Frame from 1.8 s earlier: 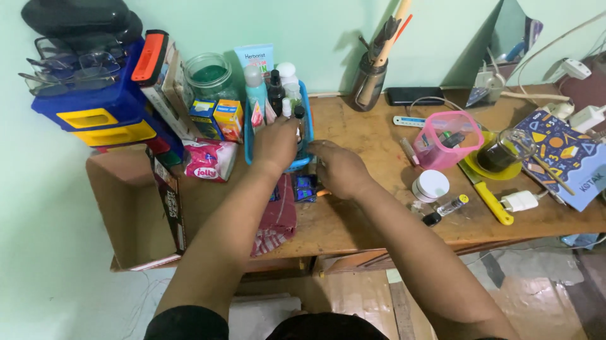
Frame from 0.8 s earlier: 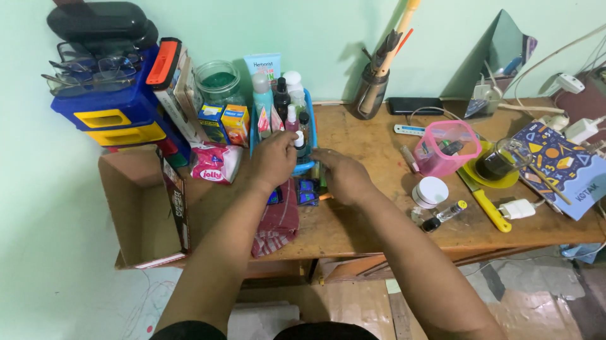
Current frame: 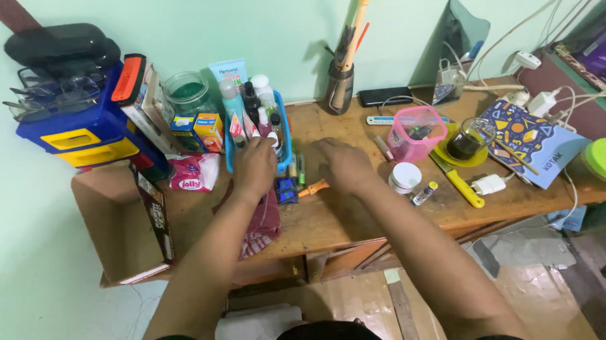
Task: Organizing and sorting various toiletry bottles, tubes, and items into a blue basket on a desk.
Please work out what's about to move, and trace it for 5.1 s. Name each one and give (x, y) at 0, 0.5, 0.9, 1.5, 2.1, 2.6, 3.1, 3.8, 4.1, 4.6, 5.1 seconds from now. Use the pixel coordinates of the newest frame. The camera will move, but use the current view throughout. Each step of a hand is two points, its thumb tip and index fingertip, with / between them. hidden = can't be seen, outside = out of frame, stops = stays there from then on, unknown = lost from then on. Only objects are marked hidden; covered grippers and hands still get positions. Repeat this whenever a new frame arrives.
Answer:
round white jar: (404, 178) (351, 159) (306, 144) (264, 150) (270, 155) (275, 156) stops
slim bottle with yellow-topped cap: (425, 193) (425, 193) (425, 193) (425, 193) (425, 193) (425, 193) (425, 193) (445, 198) (445, 194) (423, 169) (367, 167)
small clear glass jar: (385, 208) (385, 208) (385, 208) (385, 208) (385, 208) (385, 208) (385, 208) (409, 222) (401, 217) (384, 216) (359, 220)
left hand: (273, 151)/(274, 142) (269, 146)/(273, 138) (247, 156)/(251, 148) (257, 157)/(259, 144) (265, 165)/(262, 169) (280, 166)/(271, 167) (367, 176)/(365, 169) (397, 222)/(400, 202) (390, 216)/(391, 199) (375, 215)/(372, 200) (359, 220)/(355, 208)
right hand: (322, 169)/(314, 144) (395, 185)/(396, 169) (310, 155)/(303, 125) (266, 161)/(273, 146) (287, 158)/(276, 155) (316, 151)/(312, 141) (423, 157)/(421, 143) (439, 198)/(443, 180) (438, 197)/(444, 178) (413, 172)/(419, 151) (364, 170)/(375, 145)

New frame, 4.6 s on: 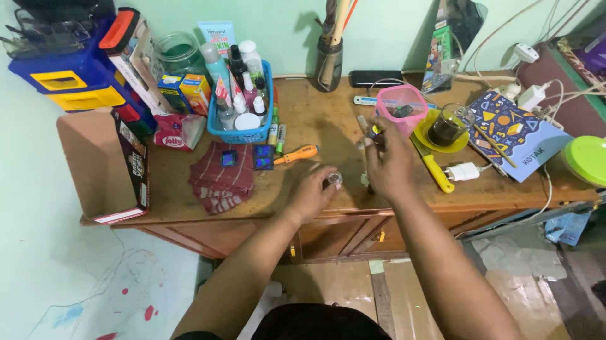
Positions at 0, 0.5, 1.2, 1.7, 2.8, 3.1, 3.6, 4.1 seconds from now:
slim bottle with yellow-topped cap: (374, 135) (330, 136) (326, 129) (325, 131) (245, 111) (240, 108) (248, 109) (255, 110)
small clear glass jar: (334, 179) (318, 184) (245, 121) (245, 128) hidden hidden hidden hidden
left hand: (337, 185)/(335, 170) (320, 188)/(317, 176) (249, 119)/(245, 109) (246, 126)/(245, 124) (242, 123)/(239, 123) (242, 121)/(241, 121) (250, 118)/(248, 107) (366, 186)/(364, 169)
right hand: (368, 140)/(373, 119) (330, 141)/(340, 116) (327, 138)/(333, 123) (327, 139)/(335, 122) (251, 117)/(254, 105) (250, 119)/(254, 98) (299, 136)/(302, 120) (375, 175)/(373, 155)

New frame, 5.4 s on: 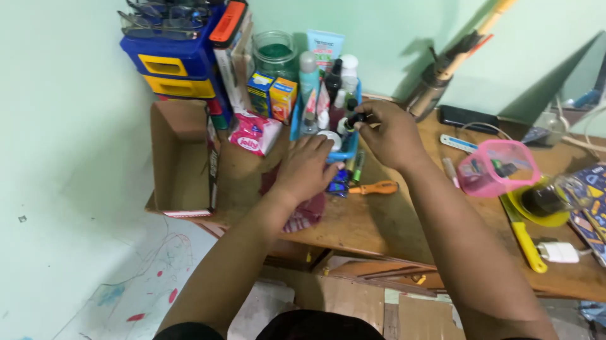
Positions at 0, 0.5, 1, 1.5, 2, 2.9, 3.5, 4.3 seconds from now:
slim bottle with yellow-topped cap: (355, 132) (355, 132) (355, 132) (355, 132) (355, 132) (346, 136) (344, 132) (343, 147)
small bottle with black cap: (355, 120) (334, 111) hidden hidden hidden (331, 121) stops
left hand: (340, 165)/(333, 143) (338, 167)/(335, 140) (339, 167)/(336, 140) (347, 155)/(346, 142) (340, 141)/(350, 137) (311, 134)/(310, 129) (315, 137)/(311, 129) (320, 150)/(319, 141)
right hand: (358, 125)/(360, 110) (334, 119)/(335, 109) (340, 117)/(339, 115) (350, 133)/(346, 122) (357, 127)/(351, 115) (346, 144)/(346, 130) (348, 144)/(351, 126) (351, 169)/(353, 136)

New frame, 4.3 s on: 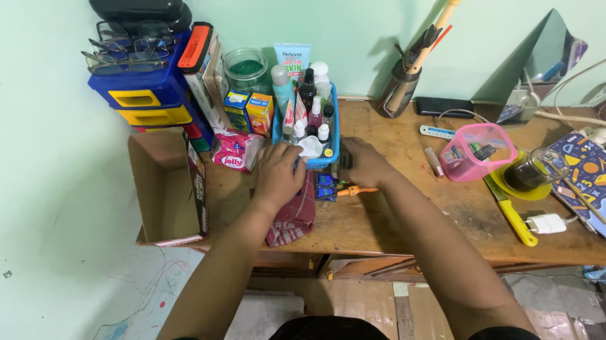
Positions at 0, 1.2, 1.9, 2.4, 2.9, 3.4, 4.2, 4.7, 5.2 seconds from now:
green roll-on tube: (347, 173) (347, 173) (347, 173) (347, 173) (357, 158) (339, 131) (329, 139) stops
roll-on tube with yellowish cap: (334, 170) (367, 143) (332, 136) stops
left hand: (306, 160)/(303, 151) (328, 158)/(334, 148) (328, 159)/(324, 150) (327, 158)/(329, 145) (325, 155)/(324, 144) (326, 155)/(326, 145) (327, 158)/(326, 147) (328, 156)/(325, 146) (319, 150)/(322, 140)
right hand: (339, 173)/(336, 141) (363, 151)/(363, 132) (336, 140)/(329, 122) (348, 139)/(341, 122) (363, 167)/(361, 158) (337, 138)/(338, 114) (333, 147)/(329, 132) (336, 147)/(335, 136) (344, 150)/(339, 136)

